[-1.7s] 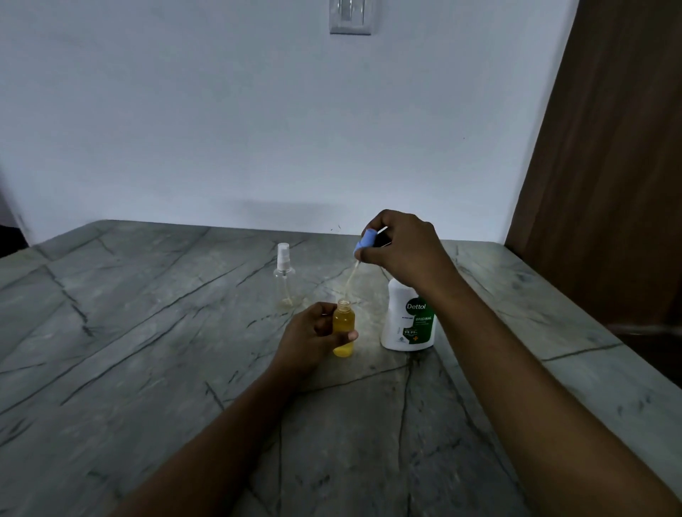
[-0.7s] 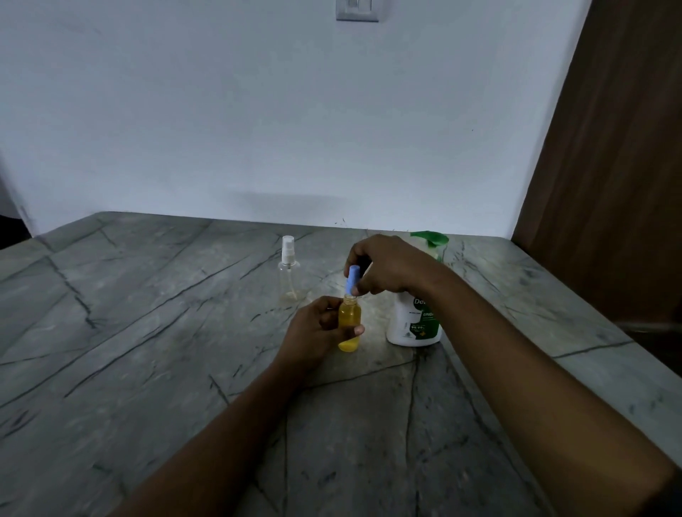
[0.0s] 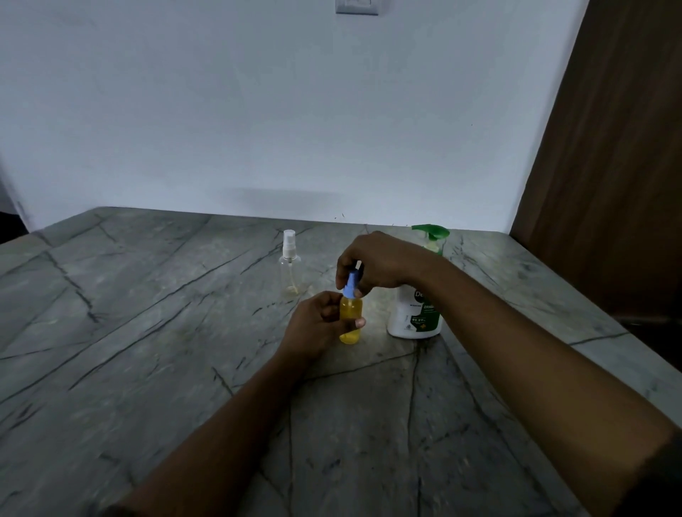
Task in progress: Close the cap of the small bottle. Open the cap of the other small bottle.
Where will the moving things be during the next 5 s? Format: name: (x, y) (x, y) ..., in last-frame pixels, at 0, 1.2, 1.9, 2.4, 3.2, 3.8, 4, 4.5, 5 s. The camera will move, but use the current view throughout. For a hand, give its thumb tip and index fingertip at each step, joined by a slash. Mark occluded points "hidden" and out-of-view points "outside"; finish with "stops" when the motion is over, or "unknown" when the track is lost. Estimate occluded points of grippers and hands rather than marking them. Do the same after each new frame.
small bottle of yellow liquid: (351, 319) (350, 319) (350, 319) (350, 321) (348, 309) (342, 279) stops
blue spray cap with tube: (350, 285) (350, 287) (350, 286) (351, 286) (350, 276) (344, 250) stops
small clear bottle: (290, 275) (290, 275) (290, 275) (290, 275) (290, 275) (290, 275) (290, 275) (290, 273) (324, 318)
white spray cap with tube: (289, 243) (289, 243) (289, 243) (289, 243) (289, 243) (289, 243) (289, 243) (288, 243) (324, 284)
left hand: (365, 319)/(352, 297) (363, 320)/(353, 299) (363, 322)/(352, 302) (361, 318)/(345, 301) (293, 314)/(268, 292) (293, 311)/(270, 293) (291, 312)/(271, 294) (269, 310)/(256, 293) (292, 290)/(292, 274)
right hand: (355, 293)/(337, 283) (355, 296)/(342, 283) (341, 301)/(348, 294) (339, 286)/(353, 283) (334, 317)/(348, 300) (331, 286)/(348, 271) (334, 297)/(362, 265) (271, 279)/(298, 260) (303, 331)/(321, 314)

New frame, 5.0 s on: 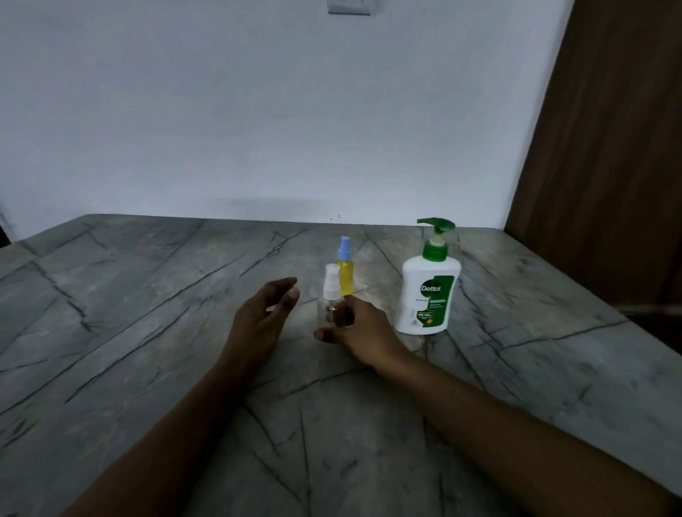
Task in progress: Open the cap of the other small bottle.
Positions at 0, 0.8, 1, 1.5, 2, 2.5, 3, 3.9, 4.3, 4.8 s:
small clear bottle: (331, 317) (382, 335) (381, 332) (397, 337) (393, 342) (390, 341) (391, 340) (391, 341) (391, 342) (391, 335)
white spray cap with tube: (331, 281) (404, 302) (419, 307) (422, 309) (405, 311) (403, 309) (405, 310) (406, 308) (404, 310) (456, 248)
left hand: (299, 289)/(297, 274) (406, 342)/(388, 307) (411, 343)/(398, 306) (417, 350)/(406, 322) (406, 357)/(399, 320) stops
right hand: (311, 331)/(328, 314) (381, 324)/(396, 307) (384, 316)/(404, 309) (389, 315)/(402, 307) (408, 316)/(401, 298) (392, 321)/(391, 304) (393, 318)/(392, 303) (381, 320)/(400, 300) (383, 325)/(387, 300) (427, 257)/(430, 238)

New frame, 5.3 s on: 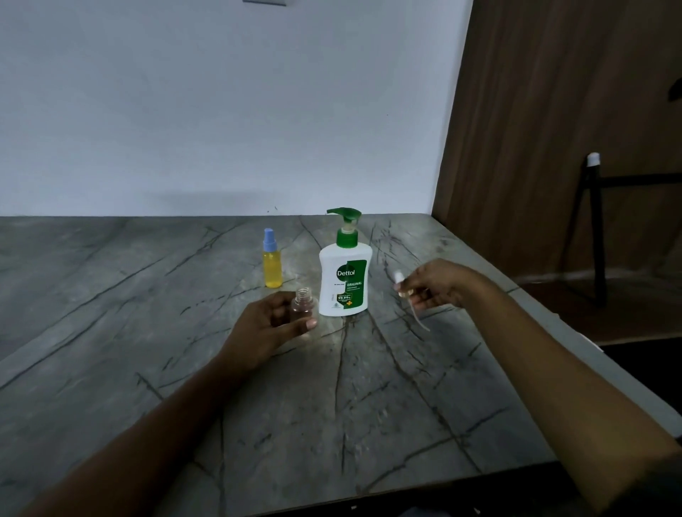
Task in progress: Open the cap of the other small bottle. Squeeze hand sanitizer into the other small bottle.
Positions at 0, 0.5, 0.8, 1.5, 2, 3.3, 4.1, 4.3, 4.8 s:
small clear bottle: (303, 311) (302, 312) (301, 312) (280, 255) (291, 258) (318, 265) (319, 256) stops
white spray cap with tube: (402, 284) (408, 296) (414, 298) (414, 293) (414, 293) hidden hidden hidden hidden
white and green Dettol pump bottle: (345, 273) (345, 273) (345, 273) (345, 273) (352, 284) (362, 288) (363, 292) (364, 289) (358, 289)
left hand: (316, 325)/(312, 299) (321, 325)/(309, 300) (319, 325)/(309, 300) (301, 259)/(291, 243) (308, 265)/(299, 242) (350, 278)/(324, 252) (346, 267)/(327, 234) (348, 264)/(329, 229) (348, 264)/(329, 227)
right hand: (398, 292)/(404, 294) (395, 304)/(413, 303) (398, 290)/(416, 299) (350, 231)/(360, 201) (346, 289)/(340, 267) (363, 241)/(354, 221) (367, 240)/(353, 223) (368, 237)/(358, 218) (363, 255)/(356, 228)

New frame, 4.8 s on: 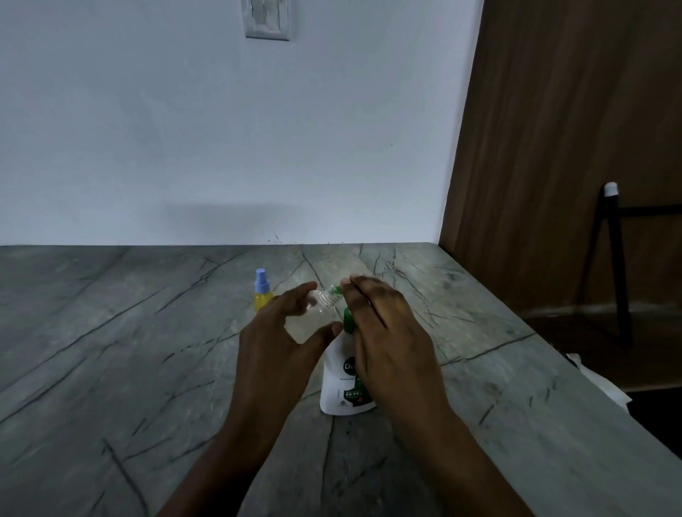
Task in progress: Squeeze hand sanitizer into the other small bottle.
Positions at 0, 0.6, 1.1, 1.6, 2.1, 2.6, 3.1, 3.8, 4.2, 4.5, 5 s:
small clear bottle: (311, 317) (314, 329) (315, 319) (316, 322) (314, 329) (314, 319) (315, 330) (315, 318) (315, 329) (315, 329) (316, 318)
white and green Dettol pump bottle: (347, 361) (342, 366) (342, 364) (338, 366) (335, 368) (336, 364) (334, 369) (337, 366) (335, 370) (335, 370) (339, 366)
left hand: (339, 324)/(319, 282) (339, 336)/(324, 293) (337, 327)/(324, 287) (335, 331)/(324, 290) (334, 335)/(321, 295) (332, 327)/(321, 285) (335, 337)/(322, 297) (332, 324)/(319, 285) (331, 336)/(321, 295) (331, 335)/(322, 295) (333, 326)/(323, 285)
right hand: (355, 318)/(350, 282) (347, 325)/(349, 293) (345, 316)/(347, 285) (349, 317)/(347, 288) (347, 318)/(345, 295) (346, 310)/(346, 281) (346, 321)/(346, 298) (343, 309)/(345, 280) (344, 316)/(346, 295) (344, 320)/(346, 294) (346, 310)/(346, 282)

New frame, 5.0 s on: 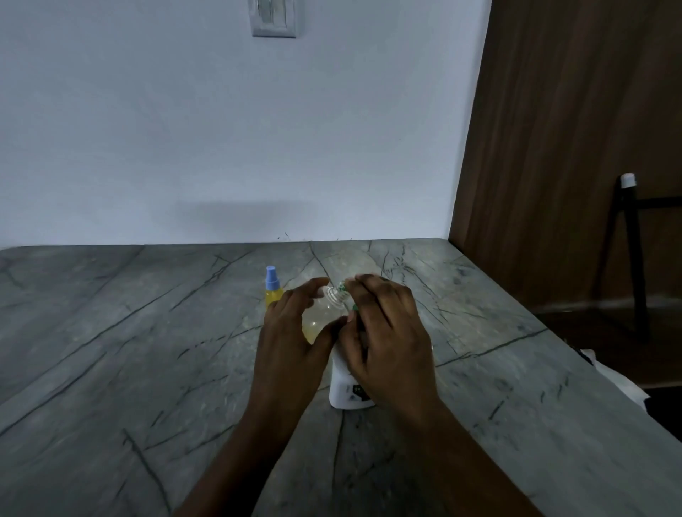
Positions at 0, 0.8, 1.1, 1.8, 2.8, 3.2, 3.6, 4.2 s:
left hand: (342, 321)/(331, 281) (342, 326)/(333, 287) (342, 324)/(331, 284) (344, 334)/(331, 296) (344, 330)/(331, 293) (344, 332)/(331, 295) (342, 324)/(329, 286) (342, 332)/(329, 293)
right hand: (355, 306)/(355, 278) (354, 310)/(354, 282) (353, 309)/(353, 279) (353, 320)/(356, 293) (357, 314)/(355, 289) (353, 319)/(354, 291) (356, 308)/(354, 279) (358, 315)/(354, 292)

